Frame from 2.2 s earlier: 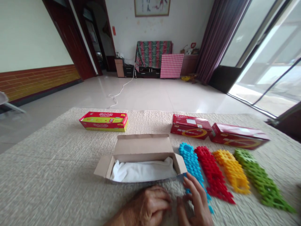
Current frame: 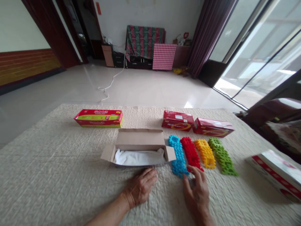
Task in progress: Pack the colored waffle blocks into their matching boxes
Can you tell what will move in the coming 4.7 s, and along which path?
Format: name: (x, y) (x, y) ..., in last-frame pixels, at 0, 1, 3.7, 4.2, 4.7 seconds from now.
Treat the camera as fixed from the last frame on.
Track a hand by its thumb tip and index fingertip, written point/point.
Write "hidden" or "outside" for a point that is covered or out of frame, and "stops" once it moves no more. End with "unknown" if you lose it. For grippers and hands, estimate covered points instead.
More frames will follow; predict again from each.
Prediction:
left hand: (147, 186)/(158, 180) (169, 182)/(169, 186) unknown
right hand: (187, 175)/(188, 169) (187, 177)/(185, 171) (129, 154)/(126, 154) (134, 154)/(134, 159) (191, 161)/(189, 158)

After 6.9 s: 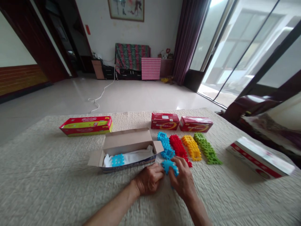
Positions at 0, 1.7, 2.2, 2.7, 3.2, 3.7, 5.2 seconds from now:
solid blue square waffle block: (170, 166) (119, 155) (116, 159) stops
blue square waffle block with cutout: hidden hidden hidden hidden (166, 155) (166, 154) (131, 156)
left hand: (160, 180)/(163, 182) (142, 189)/(147, 182) (143, 188)/(146, 185) (141, 188)/(147, 179) (138, 184)/(145, 178) (139, 184)/(145, 178) (140, 185)/(144, 181)
right hand: (171, 165)/(170, 159) (116, 158)/(122, 152) (116, 155)/(121, 155) (124, 151)/(125, 156) (169, 151)/(168, 145) (171, 152)/(169, 147) (134, 149)/(133, 153)

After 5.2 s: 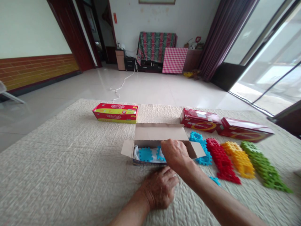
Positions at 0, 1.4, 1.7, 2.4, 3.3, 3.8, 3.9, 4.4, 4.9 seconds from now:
blue square waffle block with cutout: (204, 159) (206, 159) (190, 152) (160, 151) stops
blue square waffle block: hidden hidden hidden hidden (201, 158) (201, 158) (201, 158) (201, 157) (195, 179)
left hand: (174, 190)/(177, 186) (172, 188)/(177, 184) (150, 192)/(161, 185) (149, 193)/(159, 183) (145, 189)/(160, 183) stops
right hand: (168, 147)/(166, 151) (216, 157)/(213, 153) (195, 149)/(192, 145) (166, 146)/(162, 144) (207, 154)/(202, 149) (205, 155)/(202, 150) (204, 156)/(202, 151) (208, 157)/(203, 152) (204, 179)/(199, 175)

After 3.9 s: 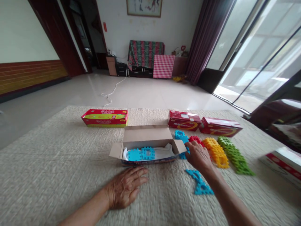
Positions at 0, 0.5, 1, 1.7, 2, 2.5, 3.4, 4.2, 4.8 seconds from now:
blue square waffle block: (184, 154) (185, 154) (179, 173) (170, 150) (165, 146) (163, 152) stops
blue square waffle block with cutout: hidden hidden hidden hidden hidden (184, 151) (185, 153) (185, 163) (166, 147)
right hand: (187, 152)/(185, 148) (190, 153)/(186, 149) (186, 172)/(182, 169) (176, 161)/(170, 152) (169, 153)/(164, 146) (186, 144)/(185, 143) (187, 151)/(183, 147) (189, 171)/(183, 164) (169, 152)/(163, 145)

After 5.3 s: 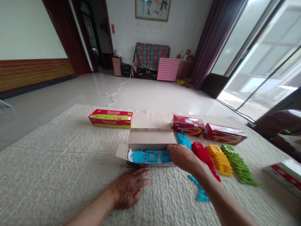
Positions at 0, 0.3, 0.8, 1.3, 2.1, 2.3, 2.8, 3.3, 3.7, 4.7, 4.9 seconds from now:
open cardboard box with white lining: (152, 152) (152, 152) (152, 153) (154, 149) (154, 144) stops
blue window waffle block: hidden hidden hidden hidden (187, 152) (187, 152) (187, 154) (187, 159) (185, 163) (169, 145) (167, 147)
left hand: (138, 192)/(150, 183) (138, 192)/(150, 183) (136, 184)/(143, 177) (139, 175)/(143, 167) (140, 169)/(144, 161) stops
right hand: (173, 151)/(171, 156) (166, 156)/(168, 152) (177, 148)/(174, 151) (175, 160)/(172, 164) (181, 151)/(178, 149) (198, 154)/(195, 154) (184, 155)/(186, 147) (184, 160)/(184, 151) (187, 168)/(181, 157) (173, 151)/(168, 141) (172, 148)/(168, 143)

